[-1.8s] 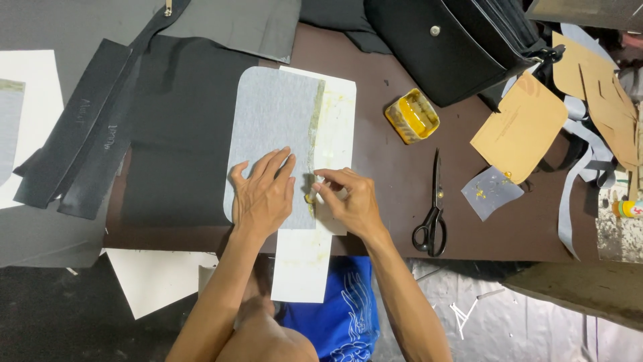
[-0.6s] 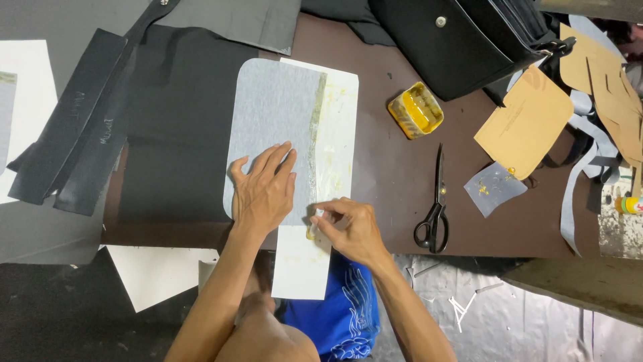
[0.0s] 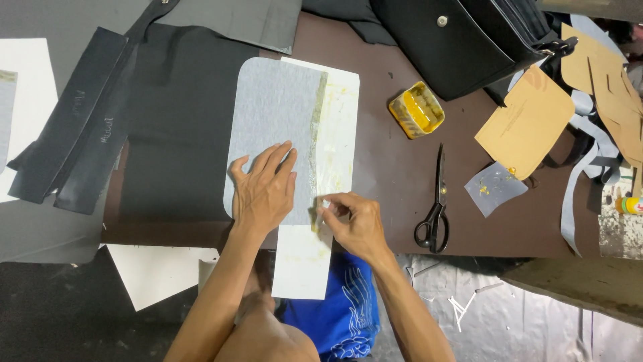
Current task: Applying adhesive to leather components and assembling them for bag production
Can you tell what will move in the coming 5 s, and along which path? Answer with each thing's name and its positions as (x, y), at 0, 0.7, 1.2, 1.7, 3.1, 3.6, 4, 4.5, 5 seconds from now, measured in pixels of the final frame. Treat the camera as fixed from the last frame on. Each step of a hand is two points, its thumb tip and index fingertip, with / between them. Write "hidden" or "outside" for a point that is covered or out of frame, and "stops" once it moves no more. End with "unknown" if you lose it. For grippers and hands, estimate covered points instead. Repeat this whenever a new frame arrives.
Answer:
small white glue brush: (320, 215) (318, 221) (320, 168) (316, 194) (321, 209) (323, 190) (323, 211) (321, 208) (397, 152)
right hand: (319, 211)/(322, 201) (318, 219)/(321, 209) (322, 164)/(326, 156) (316, 188)/(319, 181) (319, 204)/(323, 197) (324, 184)/(329, 181) (322, 204)/(327, 201) (321, 202)/(326, 201) (409, 148)/(411, 138)

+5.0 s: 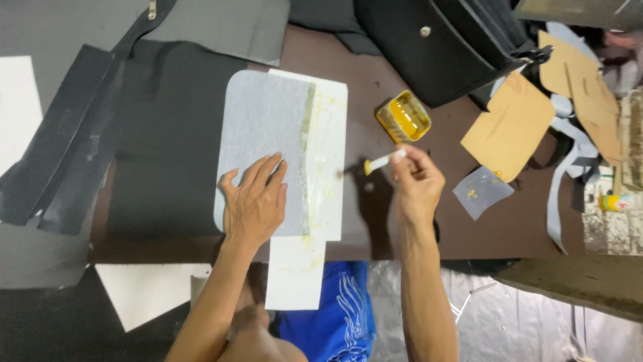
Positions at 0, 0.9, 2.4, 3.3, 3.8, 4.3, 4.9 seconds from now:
small white glue brush: (385, 160) (427, 138) (307, 146) (307, 195) (310, 219) (350, 191) (355, 149)
left hand: (283, 183)/(284, 165) (286, 182)/(286, 165) (284, 182)/(285, 165) (283, 182)/(284, 165) (283, 182)/(284, 165) (285, 185)/(285, 166) (281, 107)/(293, 95)
right hand: (396, 156)/(398, 147) (436, 133)/(443, 134) (306, 138)/(313, 137) (305, 191)/(311, 187) (305, 214)/(311, 209) (360, 183)/(360, 183) (364, 148)/(369, 147)

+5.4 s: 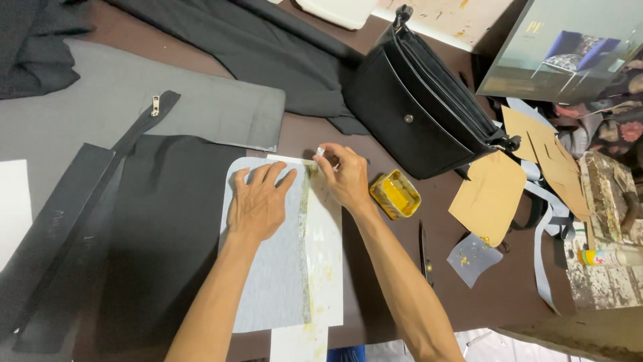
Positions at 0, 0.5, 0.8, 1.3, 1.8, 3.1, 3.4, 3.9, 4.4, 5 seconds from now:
grey-backed leather panel with rounded corners: (266, 241) (266, 241) (266, 241) (266, 241) (267, 243) (293, 300) (289, 337) outside outside outside
small white glue brush: (316, 159) (308, 160) (331, 178) (404, 211) (349, 237) (351, 236) (349, 238) (348, 237) (348, 239) (353, 244)
left hand: (275, 192)/(293, 175) (276, 192)/(293, 174) (276, 193)/(293, 175) (277, 187)/(282, 169) (277, 189)/(278, 159) (272, 279)/(291, 261) (249, 361)/(275, 337) outside outside outside
right hand: (316, 157)/(319, 149) (307, 158)/(308, 151) (328, 175)/(330, 169) (424, 211)/(416, 213) (366, 232)/(350, 237) (366, 233)/(345, 234) (366, 233)/(347, 235) (362, 233)/(345, 233) (361, 234)/(352, 241) (365, 239)/(359, 247)

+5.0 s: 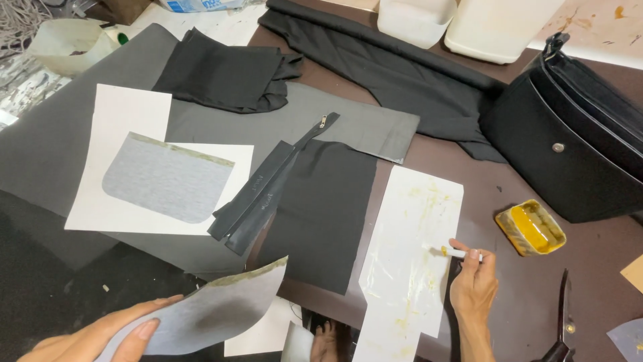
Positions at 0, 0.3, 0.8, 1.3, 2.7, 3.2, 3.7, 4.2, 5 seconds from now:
grey-backed leather panel with rounded corners: (206, 314) (202, 311) (199, 297) (165, 198) (226, 178) hidden hidden hidden hidden
small white glue brush: (461, 254) (472, 259) (476, 261) (480, 262) (474, 261) (467, 249) (447, 248) stops
left hand: (145, 319)/(171, 295) (150, 316)/(176, 296) (144, 291)/(156, 282) (112, 179)/(116, 173) unknown
right hand: (474, 250)/(468, 262) (488, 258)/(479, 263) (495, 261)/(484, 264) (495, 257)/(484, 265) (496, 259)/(486, 263) (469, 252)/(477, 259) (454, 259)/(456, 259) (534, 229)/(563, 220) (626, 127)/outside

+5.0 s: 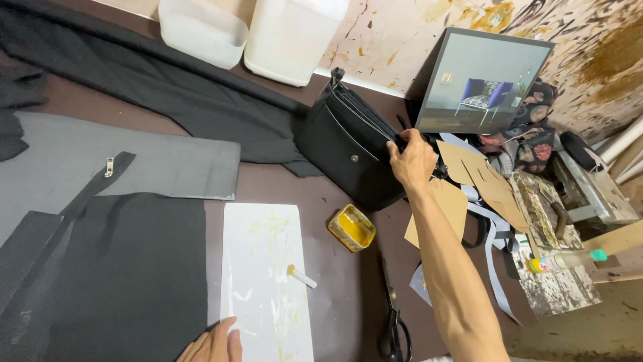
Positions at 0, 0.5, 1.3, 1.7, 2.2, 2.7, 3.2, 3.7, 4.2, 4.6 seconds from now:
right hand: (391, 142)/(404, 137) (377, 162)/(392, 150) (371, 172)/(385, 153) (373, 170)/(388, 149) (372, 169)/(394, 141) (373, 169)/(397, 141) (391, 156)/(398, 148) (393, 161)/(399, 159) (392, 160)/(392, 161) (393, 160)/(392, 161)

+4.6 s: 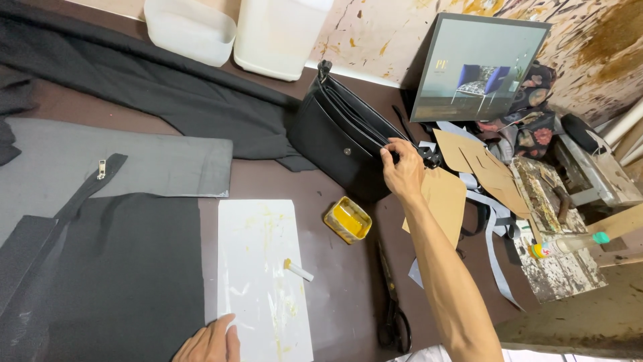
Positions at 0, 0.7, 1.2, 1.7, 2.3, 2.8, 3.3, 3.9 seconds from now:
right hand: (385, 150)/(384, 151) (386, 150)/(383, 152) (383, 153)/(386, 153) (376, 158)/(374, 158) (378, 152)/(374, 142) (363, 155)/(367, 148) (372, 157)/(375, 151) (383, 144)/(387, 157)

